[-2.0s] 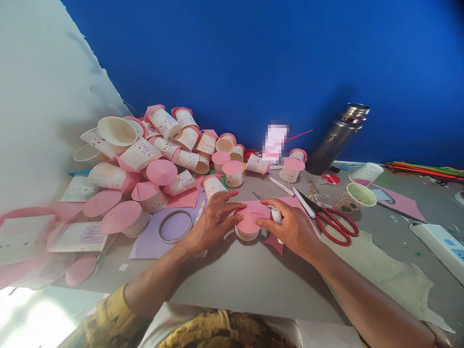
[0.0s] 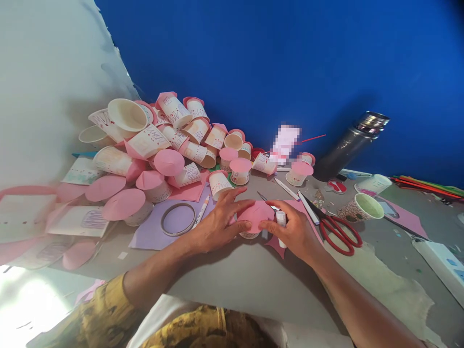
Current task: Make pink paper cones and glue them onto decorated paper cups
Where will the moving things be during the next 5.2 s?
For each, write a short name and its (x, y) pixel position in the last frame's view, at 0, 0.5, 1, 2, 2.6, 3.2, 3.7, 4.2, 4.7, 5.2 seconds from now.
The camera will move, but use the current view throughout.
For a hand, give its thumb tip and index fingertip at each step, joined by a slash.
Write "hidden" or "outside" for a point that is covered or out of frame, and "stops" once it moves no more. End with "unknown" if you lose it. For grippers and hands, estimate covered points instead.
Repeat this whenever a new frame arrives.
decorated paper cup: (251, 230) (249, 226) (240, 206) (262, 205) (298, 182) (273, 216) (272, 209) (274, 207) (271, 209) (268, 211)
pink paper cone: (256, 216) (253, 205) (243, 185) (241, 191) (255, 205) (252, 211) (256, 201) (260, 195) (258, 198) (257, 198)
white glue stick: (281, 222) (293, 222) (288, 229) (292, 231) (321, 209) (307, 224) (303, 219) (305, 216) (304, 217) (300, 219)
left hand: (252, 226)/(256, 202) (252, 219)/(245, 184) (232, 187)/(244, 187) (229, 187)/(239, 186) (245, 212)/(250, 202) (247, 200)/(247, 199) (251, 198)/(251, 203) (255, 196)/(251, 201) (262, 189)/(261, 192) (256, 182)/(267, 194)
right hand: (262, 219)/(266, 205) (276, 207)/(274, 202) (270, 215)/(269, 214) (275, 212)/(284, 226) (309, 191)/(316, 202) (289, 214)/(296, 222) (289, 207)/(295, 215) (291, 205)/(298, 213) (291, 208)/(298, 215) (288, 211)/(296, 219)

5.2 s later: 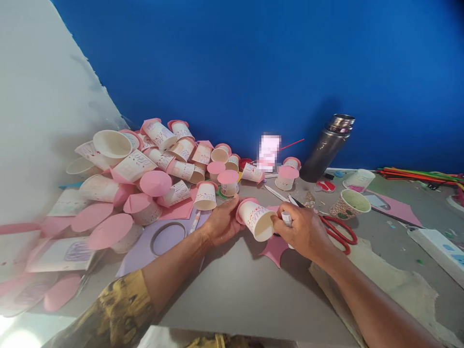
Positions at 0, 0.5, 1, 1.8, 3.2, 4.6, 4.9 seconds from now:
decorated paper cup: (256, 219) (256, 220) (255, 220) (257, 210) (257, 226) (251, 233) (252, 232)
pink paper cone: (244, 208) (245, 207) (244, 207) (242, 199) (255, 210) (255, 219) (256, 220)
white glue stick: (287, 223) (286, 223) (284, 224) (287, 225) (288, 210) (278, 222) (284, 220)
left hand: (241, 192)/(253, 202) (246, 195)/(250, 204) (234, 192)/(254, 198) (238, 192)/(246, 192) (257, 225)/(253, 204) (251, 217)/(241, 222) (251, 213)/(242, 220)
right hand: (275, 217)/(283, 224) (275, 217)/(284, 224) (274, 218)/(280, 224) (272, 210)/(280, 219) (286, 210)/(281, 208) (261, 219)/(259, 211) (266, 216)/(266, 213)

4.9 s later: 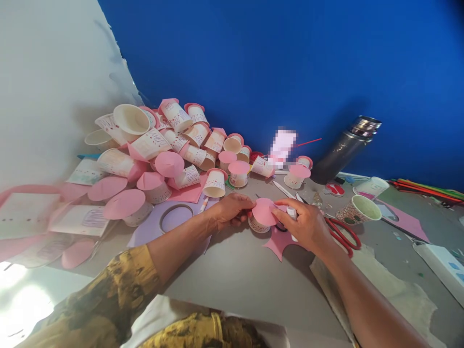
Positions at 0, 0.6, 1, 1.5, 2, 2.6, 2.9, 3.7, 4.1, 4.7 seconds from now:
left hand: (261, 204)/(250, 210) (259, 206)/(250, 211) (259, 206)/(250, 211) (262, 202)/(250, 209) (261, 201)/(253, 204) (264, 214)/(269, 206) (263, 214)/(267, 209) (263, 216)/(262, 208) (264, 212)/(266, 193) (263, 214)/(267, 199)

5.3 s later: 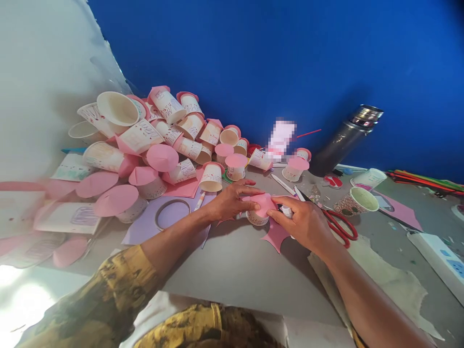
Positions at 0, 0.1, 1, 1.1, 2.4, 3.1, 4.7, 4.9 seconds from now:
decorated paper cup: (257, 217) (258, 219) (255, 221) (255, 222) (258, 223) (258, 221) (195, 174) (202, 175)
pink paper cone: (263, 204) (263, 205) (260, 208) (260, 209) (263, 208) (261, 208) (173, 160) (186, 164)
white glue stick: (286, 212) (287, 213) (286, 217) (287, 218) (294, 217) (302, 215) (293, 195) (294, 194)
left hand: (262, 208)/(265, 195) (263, 209)/(265, 195) (259, 215)/(262, 198) (259, 215)/(261, 198) (262, 216)/(265, 194) (259, 230)/(257, 184) (183, 169)/(163, 142) (194, 174)/(173, 141)
right hand: (271, 210)/(270, 202) (271, 209)/(271, 201) (272, 214)/(269, 207) (273, 216)/(268, 208) (282, 215)/(274, 203) (286, 211)/(281, 200) (291, 189)/(289, 192) unknown

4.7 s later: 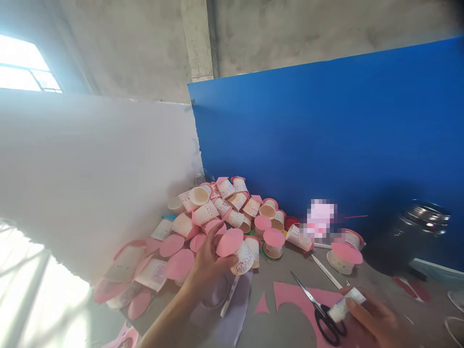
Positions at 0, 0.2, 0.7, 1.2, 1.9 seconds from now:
decorated paper cup: (244, 257) (250, 260) (267, 265) (281, 269) (275, 240)
pink paper cone: (230, 242) (238, 246) (259, 251) (282, 258) (265, 231)
white glue stick: (346, 305) (348, 304) (353, 302) (358, 299) (362, 307)
left hand: (237, 254)/(224, 222) (244, 259)/(231, 223) (262, 275)/(252, 224) (288, 278)/(273, 236) (273, 244)/(260, 216)

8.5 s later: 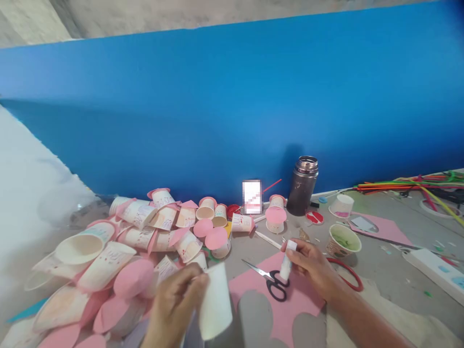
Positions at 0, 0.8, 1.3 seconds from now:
plain white paper cup: (215, 302) (243, 297) (242, 293)
left hand: (205, 281)/(195, 304) (245, 322)/(252, 324) (244, 311)/(235, 264)

